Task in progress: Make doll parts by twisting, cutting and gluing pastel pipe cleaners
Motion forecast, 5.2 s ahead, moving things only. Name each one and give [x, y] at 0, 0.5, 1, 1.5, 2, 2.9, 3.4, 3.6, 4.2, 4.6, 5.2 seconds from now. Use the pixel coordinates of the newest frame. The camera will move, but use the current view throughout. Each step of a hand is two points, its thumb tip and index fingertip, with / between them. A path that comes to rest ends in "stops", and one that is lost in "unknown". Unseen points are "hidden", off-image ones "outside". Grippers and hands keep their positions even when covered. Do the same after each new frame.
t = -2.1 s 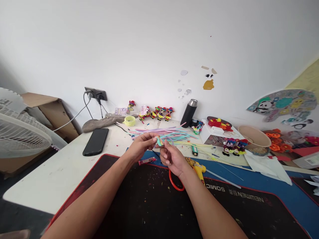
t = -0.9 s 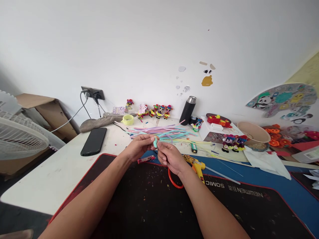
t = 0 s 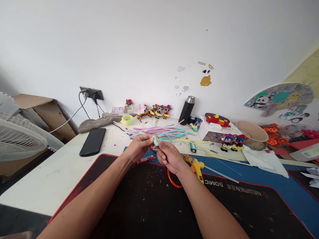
small teal pipe-cleaner doll part: [156, 141] [156, 140] [155, 137] [155, 138] [155, 139] [153, 137] [153, 138] [154, 138] [154, 138] [152, 137] [150, 133]
yellow hot glue gun: [196, 166] [196, 166] [196, 166] [196, 166] [196, 166] [196, 166] [196, 168] [197, 167] [194, 159] [171, 147] [176, 138]
left hand: [155, 139]/[156, 141] [155, 138]/[156, 137] [155, 136]/[156, 131] [156, 138]/[155, 136] [155, 139]/[155, 137] [153, 136]/[153, 137] [153, 137]/[153, 139] [153, 138]/[153, 139] [154, 138]/[153, 140] [152, 136]/[152, 138] [150, 133]/[150, 133]
right hand: [159, 141]/[155, 149] [161, 138]/[155, 148] [156, 141]/[155, 145] [155, 142]/[155, 144] [155, 143]/[155, 145] [198, 157]/[199, 166] [194, 170]/[202, 177] [196, 169]/[202, 178] [196, 159]/[191, 162] [175, 142]/[169, 148] [177, 136]/[169, 142]

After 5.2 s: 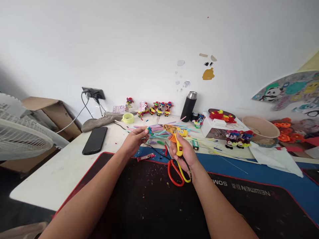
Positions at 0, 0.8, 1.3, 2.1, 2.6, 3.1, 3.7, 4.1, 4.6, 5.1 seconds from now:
right hand: [176, 134]/[169, 140] [167, 137]/[165, 149] stops

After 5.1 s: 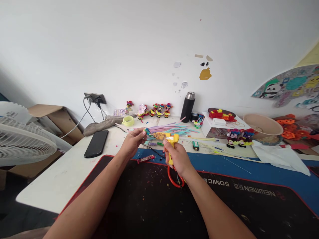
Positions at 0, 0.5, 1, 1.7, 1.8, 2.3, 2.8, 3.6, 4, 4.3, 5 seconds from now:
small teal pipe-cleaner doll part: [147, 131] [146, 131] [146, 132] [147, 132] [146, 132] [146, 132] [148, 134] [147, 133] [146, 131] [137, 126] [140, 128]
yellow hot glue gun: [168, 139] [169, 139] [169, 140] [170, 139] [170, 139] [170, 139] [170, 139] [170, 139] [169, 139] [168, 141] [203, 165]
left hand: [147, 132]/[147, 132] [146, 131]/[146, 131] [147, 132]/[147, 131] [146, 131]/[146, 131] [146, 132]/[146, 132] [146, 132]/[147, 132] [148, 133]/[150, 132] [147, 133]/[148, 133] [145, 131]/[146, 130] [136, 125]/[136, 126] [138, 126]/[141, 128]
right hand: [164, 139]/[165, 151] [164, 139]/[164, 151] [163, 139]/[165, 152] [165, 139]/[166, 152] [165, 138]/[166, 151] [165, 138]/[166, 151] [165, 138]/[166, 151] [165, 139]/[166, 152] [164, 140]/[164, 152] [163, 140]/[159, 150] [203, 156]/[197, 165]

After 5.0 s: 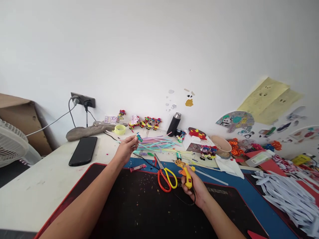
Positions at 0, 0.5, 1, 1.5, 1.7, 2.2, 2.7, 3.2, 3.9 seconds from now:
small teal pipe-cleaner doll part: [139, 138] [141, 140] [141, 139] [142, 139] [141, 140] [142, 140] [142, 140] [145, 144] [148, 147]
small purple pipe-cleaner piece: [145, 153] [145, 153] [145, 153] [143, 153] [143, 153] [142, 153] [142, 152] [148, 144] [150, 148]
left hand: [139, 137]/[139, 139] [141, 138]/[141, 140] [141, 138]/[141, 140] [142, 138]/[142, 140] [142, 139]/[142, 140] [142, 139]/[142, 141] [143, 139]/[143, 140] [146, 143]/[145, 145] [150, 146]/[148, 146]
right hand: [186, 164]/[181, 173] [185, 177]/[191, 187] [149, 155]/[149, 155] [143, 153]/[144, 153] [142, 152]/[142, 153] [142, 154]/[143, 154] [143, 153]/[144, 154] [150, 145]/[150, 148] [151, 148]/[151, 150]

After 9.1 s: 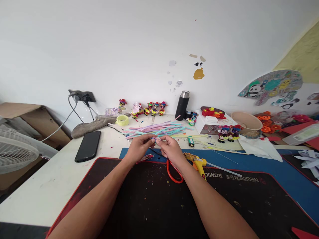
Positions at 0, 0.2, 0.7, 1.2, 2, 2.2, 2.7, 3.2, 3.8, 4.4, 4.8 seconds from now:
small teal pipe-cleaner doll part: [154, 139] [154, 140] [150, 135] [156, 138] [134, 124] [139, 126] [137, 126] [137, 127] [140, 130] [143, 131] [144, 132]
yellow hot glue gun: [199, 163] [199, 163] [199, 163] [199, 163] [199, 163] [199, 163] [199, 163] [199, 165] [200, 164] [175, 151] [163, 142]
left hand: [157, 139]/[158, 137] [157, 139]/[158, 137] [151, 132]/[159, 135] [156, 141]/[157, 135] [133, 123]/[133, 125] [138, 125]/[139, 128] [137, 126]/[139, 128] [138, 126]/[139, 127] [141, 128]/[142, 130] [143, 130]/[145, 134] [144, 130]/[145, 132]
right hand: [156, 139]/[160, 142] [156, 139]/[160, 142] [159, 136]/[163, 143] [159, 136]/[159, 144] [156, 138]/[157, 146] [152, 141]/[153, 149] [196, 152]/[200, 159] [197, 164]/[205, 173] [197, 162]/[203, 171] [176, 151]/[174, 159] [164, 134]/[156, 142]

